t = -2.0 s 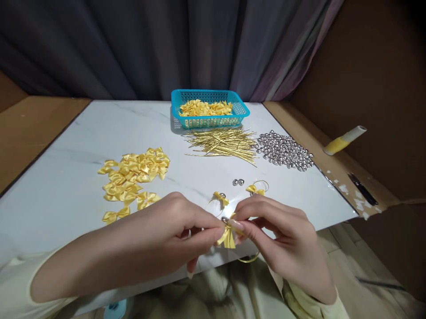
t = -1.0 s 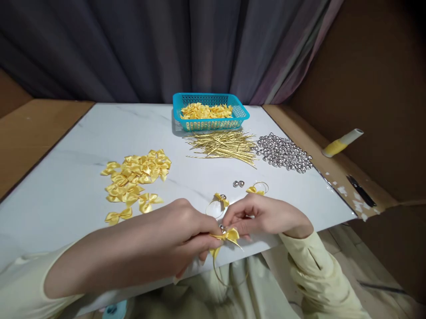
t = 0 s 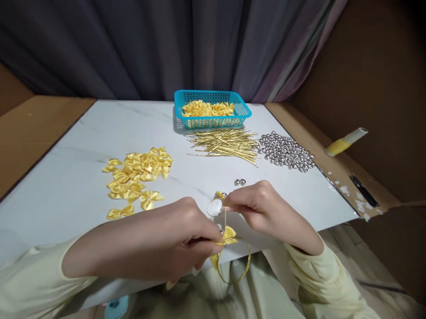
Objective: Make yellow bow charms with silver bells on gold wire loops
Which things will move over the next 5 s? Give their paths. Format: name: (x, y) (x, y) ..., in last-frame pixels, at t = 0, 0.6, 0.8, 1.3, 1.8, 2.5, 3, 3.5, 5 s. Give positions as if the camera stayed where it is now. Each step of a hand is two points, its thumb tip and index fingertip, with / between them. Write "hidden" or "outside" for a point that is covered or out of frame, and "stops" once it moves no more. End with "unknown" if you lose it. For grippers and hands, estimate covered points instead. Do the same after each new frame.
yellow bow charm with silver bell and gold wire loop: (224, 241) (225, 227) (224, 220) (225, 220) (236, 216) (234, 217) (232, 218) stops
left hand: (205, 244)/(191, 271) (220, 229)/(211, 258) (215, 221)/(209, 248) (218, 222)/(214, 242) (222, 221)/(226, 220) (225, 215)/(228, 216) (223, 215)/(226, 219) (224, 224)/(228, 219) (221, 221)/(229, 223)
right hand: (238, 207)/(231, 221) (256, 202)/(239, 195) (259, 214)/(252, 205) (233, 218)/(227, 218) (237, 214)/(233, 217) stops

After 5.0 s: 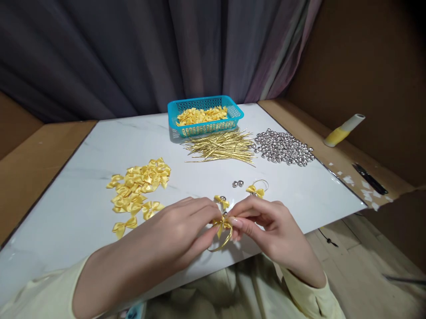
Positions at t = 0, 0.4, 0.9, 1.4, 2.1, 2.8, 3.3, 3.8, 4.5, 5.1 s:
left hand: (215, 227)/(223, 229) (217, 228)/(225, 230) (206, 230)/(218, 238) (218, 221)/(221, 227) (221, 232)/(222, 224) (215, 222)/(220, 228) (224, 220)/(221, 227) (225, 219)/(224, 225) (222, 219)/(224, 225) (221, 227)/(228, 228)
right hand: (230, 220)/(228, 225) (232, 221)/(231, 226) (224, 230)/(225, 225) (226, 225)/(225, 221) (225, 225)/(228, 218) (227, 229)/(230, 219) (228, 225)/(231, 218) (228, 225)/(231, 218) (229, 229)/(232, 219) (229, 231)/(233, 221)

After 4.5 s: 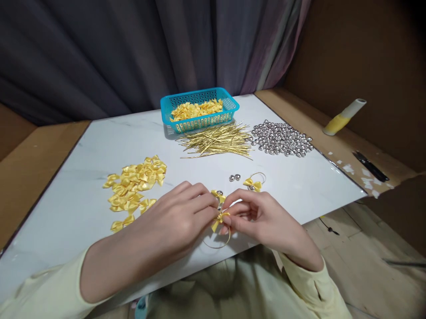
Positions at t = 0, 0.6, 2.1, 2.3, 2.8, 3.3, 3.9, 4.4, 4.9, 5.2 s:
yellow bow charm with silver bell and gold wire loop: (220, 219) (221, 221) (218, 221) (215, 220) (212, 234) (212, 232) (213, 228) (219, 214) (218, 219) (217, 221)
left hand: (214, 214)/(217, 221) (214, 223)/(221, 223) (215, 218)/(217, 232) (212, 216)/(214, 233) (201, 228)/(209, 245) (200, 225)/(205, 241) (210, 220)/(218, 228) (195, 217)/(218, 216) (201, 218)/(217, 217) (201, 219)/(215, 223)
right hand: (222, 224)/(225, 214) (222, 226)/(226, 217) (222, 221)/(221, 211) (228, 213)/(223, 208) (221, 229)/(205, 211) (227, 229)/(230, 236) (217, 223)/(228, 234) (222, 210)/(227, 230) (222, 217)/(229, 236) (221, 220)/(230, 239)

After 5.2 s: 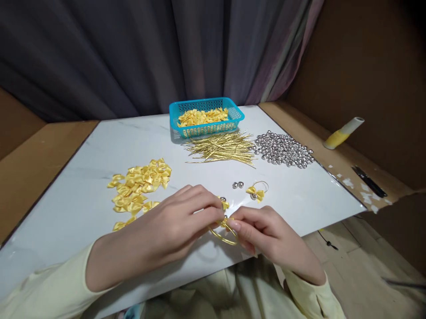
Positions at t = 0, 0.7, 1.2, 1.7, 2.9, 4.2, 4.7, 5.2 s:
yellow bow charm with silver bell and gold wire loop: (225, 226) (225, 230) (226, 230) (227, 226) (225, 222) (224, 216) (223, 219) (223, 220)
left hand: (209, 222)/(223, 227) (211, 230)/(224, 234) (212, 232)/(223, 238) (218, 230)/(223, 234) (213, 225)/(223, 229) (215, 219)/(224, 217) (213, 219)/(225, 219) (213, 221)/(223, 225)
right hand: (229, 224)/(236, 244) (228, 229)/(234, 246) (223, 230)/(235, 245) (223, 238)/(237, 242) (221, 232)/(235, 240) (225, 221)/(231, 235) (224, 224)/(228, 237) (224, 224)/(229, 237)

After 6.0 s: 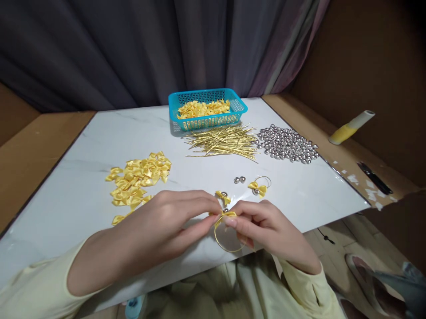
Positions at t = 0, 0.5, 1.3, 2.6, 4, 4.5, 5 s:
left hand: (214, 218)/(225, 220) (214, 217)/(224, 219) (213, 216)/(223, 218) (213, 223)/(216, 226) (215, 224)/(216, 233) (215, 223)/(217, 230) unknown
right hand: (225, 221)/(230, 235) (224, 224)/(232, 235) (226, 216)/(228, 230) (222, 219)/(228, 235) (225, 223)/(231, 238) (224, 222)/(233, 238) (224, 223)/(234, 243)

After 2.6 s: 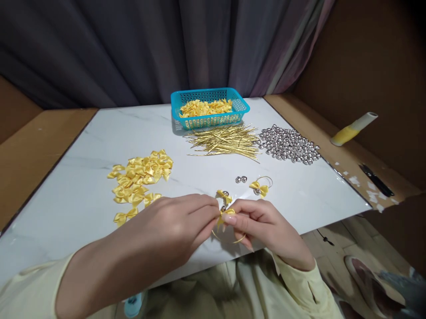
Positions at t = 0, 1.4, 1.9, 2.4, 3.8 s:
yellow bow charm with silver bell and gold wire loop: (225, 216) (225, 221) (224, 220) (222, 222) (219, 232)
right hand: (224, 218)/(230, 233) (227, 221)/(233, 236) (226, 221)/(234, 237) (227, 222)/(236, 242) (231, 226)/(226, 232)

